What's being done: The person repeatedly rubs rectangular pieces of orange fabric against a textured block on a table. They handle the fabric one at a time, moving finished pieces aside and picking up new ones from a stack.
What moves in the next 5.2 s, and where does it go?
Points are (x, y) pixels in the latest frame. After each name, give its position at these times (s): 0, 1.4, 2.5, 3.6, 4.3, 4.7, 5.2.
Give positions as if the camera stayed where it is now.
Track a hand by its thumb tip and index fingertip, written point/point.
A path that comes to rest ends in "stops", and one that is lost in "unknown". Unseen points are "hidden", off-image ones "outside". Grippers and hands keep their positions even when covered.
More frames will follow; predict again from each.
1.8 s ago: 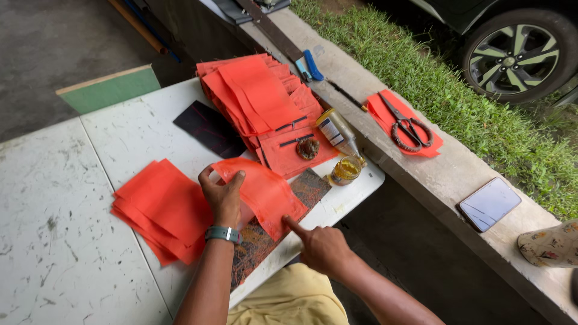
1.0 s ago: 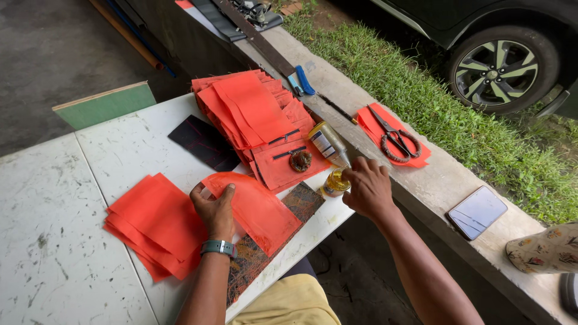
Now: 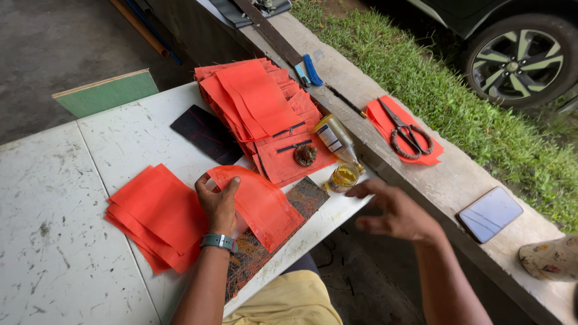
orange fabric rectangle: (259, 203) (174, 160) (174, 151) (164, 142) stops
orange fabric rectangle: (167, 207) (167, 207) (167, 207) (167, 207) (167, 207) (147, 226) (149, 246)
black fabric piece: (206, 135) (206, 135) (198, 119) (259, 213) outside (35, 312) (35, 312)
small stack of orange fabric: (156, 219) (156, 219) (156, 219) (156, 219) (156, 219) (135, 246) (139, 257)
left hand: (235, 179)/(212, 174) (155, 136)/(126, 121) (169, 146)/(157, 119) (245, 219)/(232, 166) (68, 312)/(17, 300) (192, 258)/(180, 235) (100, 222)/(96, 225)
right hand: (359, 229)/(343, 196) (293, 225)/(300, 178) (227, 147)/(220, 117) (280, 191)/(281, 129) (297, 238)/(285, 197) (331, 227)/(324, 190) (317, 225)/(312, 190)

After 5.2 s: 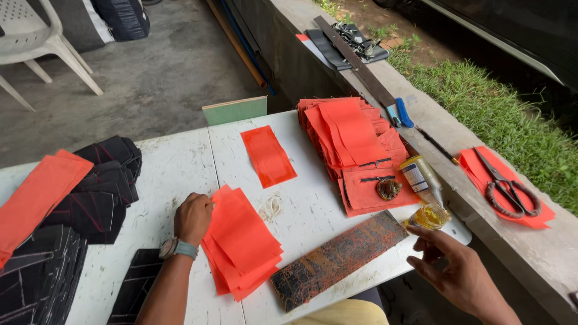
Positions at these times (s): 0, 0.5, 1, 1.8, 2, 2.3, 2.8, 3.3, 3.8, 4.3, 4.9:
orange fabric rectangle: (242, 230) (273, 229) (350, 234) (346, 236) (387, 204) (395, 200) (280, 165) (178, 211) (314, 254) (256, 203) (388, 229)
dark textured block: (340, 259) (340, 259) (340, 259) (340, 259) (340, 259) (340, 259) (379, 244) (345, 236) (384, 258) (366, 264) (354, 275)
left hand: (215, 199)/(211, 201) (267, 220)/(264, 204) (322, 253)/(314, 222) (330, 243)/(312, 200) (398, 211)/(395, 167) (397, 217)/(393, 182) (286, 175)/(269, 147) (192, 224)/(168, 199) (323, 298)/(316, 239) (268, 223)/(245, 189) (398, 239)/(399, 193)
right hand: (407, 258)/(408, 222) (290, 229)/(306, 158) (405, 220)/(430, 180) (463, 237)/(435, 214) (471, 241)/(440, 225) (478, 240)/(450, 211) (387, 261)/(382, 216) (353, 259)/(352, 186) (427, 211)/(494, 192) (422, 249)/(474, 225) (442, 233)/(425, 209)

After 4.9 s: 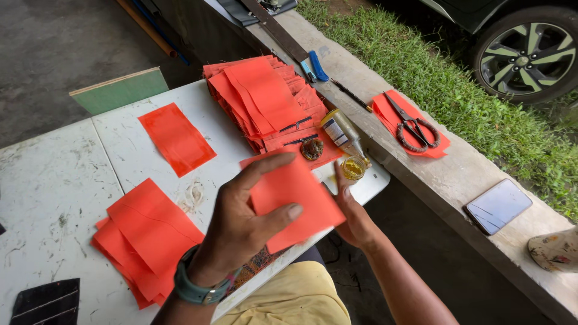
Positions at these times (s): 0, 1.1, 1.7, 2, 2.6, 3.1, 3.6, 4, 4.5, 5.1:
orange fabric rectangle: (291, 200) (267, 228) (266, 228) (240, 249) (261, 234) (267, 219) (274, 219) (275, 223) (277, 219) (278, 220)
dark textured block: (261, 258) (280, 236) (293, 218) (293, 218) (293, 209) (320, 184) stops
left hand: (293, 210)/(289, 162) (258, 250)/(242, 218) (261, 256)/(250, 221) (229, 278)/(226, 229) (267, 256)/(260, 212) (252, 251)/(244, 220) (258, 250)/(245, 222) (256, 255)/(245, 221) (257, 250)/(243, 216) (258, 250)/(246, 224)
right hand: (348, 188)/(335, 169) (311, 201)/(331, 161) (300, 194)/(324, 150) (283, 220)/(252, 207) (322, 193)/(310, 180) (313, 200)/(324, 158) (336, 215)/(335, 169) (338, 244)/(327, 203) (299, 299)/(273, 244) (343, 232)/(328, 194)

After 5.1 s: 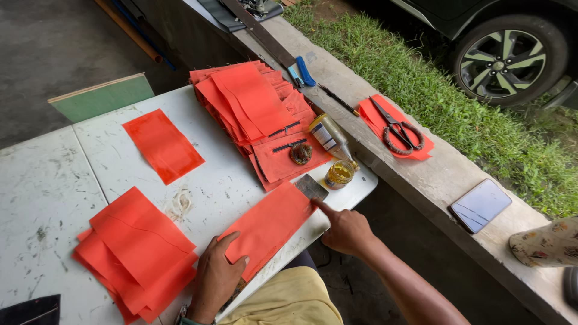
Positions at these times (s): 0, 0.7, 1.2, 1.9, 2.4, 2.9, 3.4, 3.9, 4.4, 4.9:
orange fabric rectangle: (267, 227) (267, 230) (266, 227) (266, 225) (267, 226) (263, 230) (274, 227) (280, 222) (308, 233) (266, 221)
left hand: (247, 259)/(235, 232) (245, 258)/(238, 229) (240, 257)/(236, 230) (236, 252)/(227, 224) (238, 253)/(229, 223) (233, 257)/(237, 235) (284, 206)/(269, 202) (287, 196)/(290, 184) (300, 204)/(319, 196) (269, 211)/(245, 164)
right hand: (332, 238)/(316, 201) (363, 191)/(338, 178) (335, 258)/(313, 207) (296, 296)/(265, 242) (299, 284)/(260, 251) (328, 239)/(309, 211) (357, 198)/(333, 179) (375, 200)/(351, 180) (366, 210)/(325, 175) (269, 235)/(297, 184)

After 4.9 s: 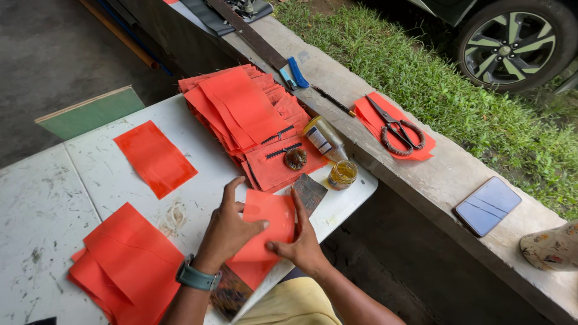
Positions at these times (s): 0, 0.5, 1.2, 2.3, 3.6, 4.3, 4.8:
orange fabric rectangle: (265, 231) (275, 250) (249, 204) (251, 199) (316, 179) (257, 222) (246, 237)
left hand: (266, 222)/(239, 174) (262, 251)/(234, 200) (231, 188)/(207, 180) (222, 173)/(196, 150) (323, 169)/(341, 146) (241, 252)/(226, 232) (231, 275)/(210, 253)
right hand: (268, 246)/(296, 190) (311, 196)/(285, 183) (327, 267)/(306, 216) (296, 281)/(267, 241) (380, 196)/(355, 175) (338, 261)/(323, 205) (310, 269)/(291, 221)

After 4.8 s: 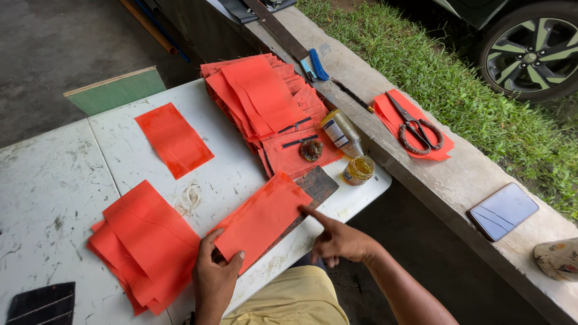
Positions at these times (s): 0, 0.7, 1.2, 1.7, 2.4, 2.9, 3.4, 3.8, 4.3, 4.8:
left hand: (243, 254)/(223, 232) (237, 236)/(209, 209) (236, 236)/(211, 211) (237, 232)/(212, 210) (235, 232)/(216, 202) (239, 223)/(223, 195) (262, 214)/(252, 174) (278, 203)/(276, 165) (278, 207)/(277, 167) (277, 201)/(280, 162)
right hand: (321, 254)/(304, 207) (310, 256)/(291, 209) (317, 247)/(293, 218) (386, 188)/(362, 168) (327, 267)/(298, 217) (284, 299)/(258, 242) (292, 291)/(263, 246) (297, 267)/(271, 230) (335, 221)/(314, 196) (351, 206)/(344, 184)

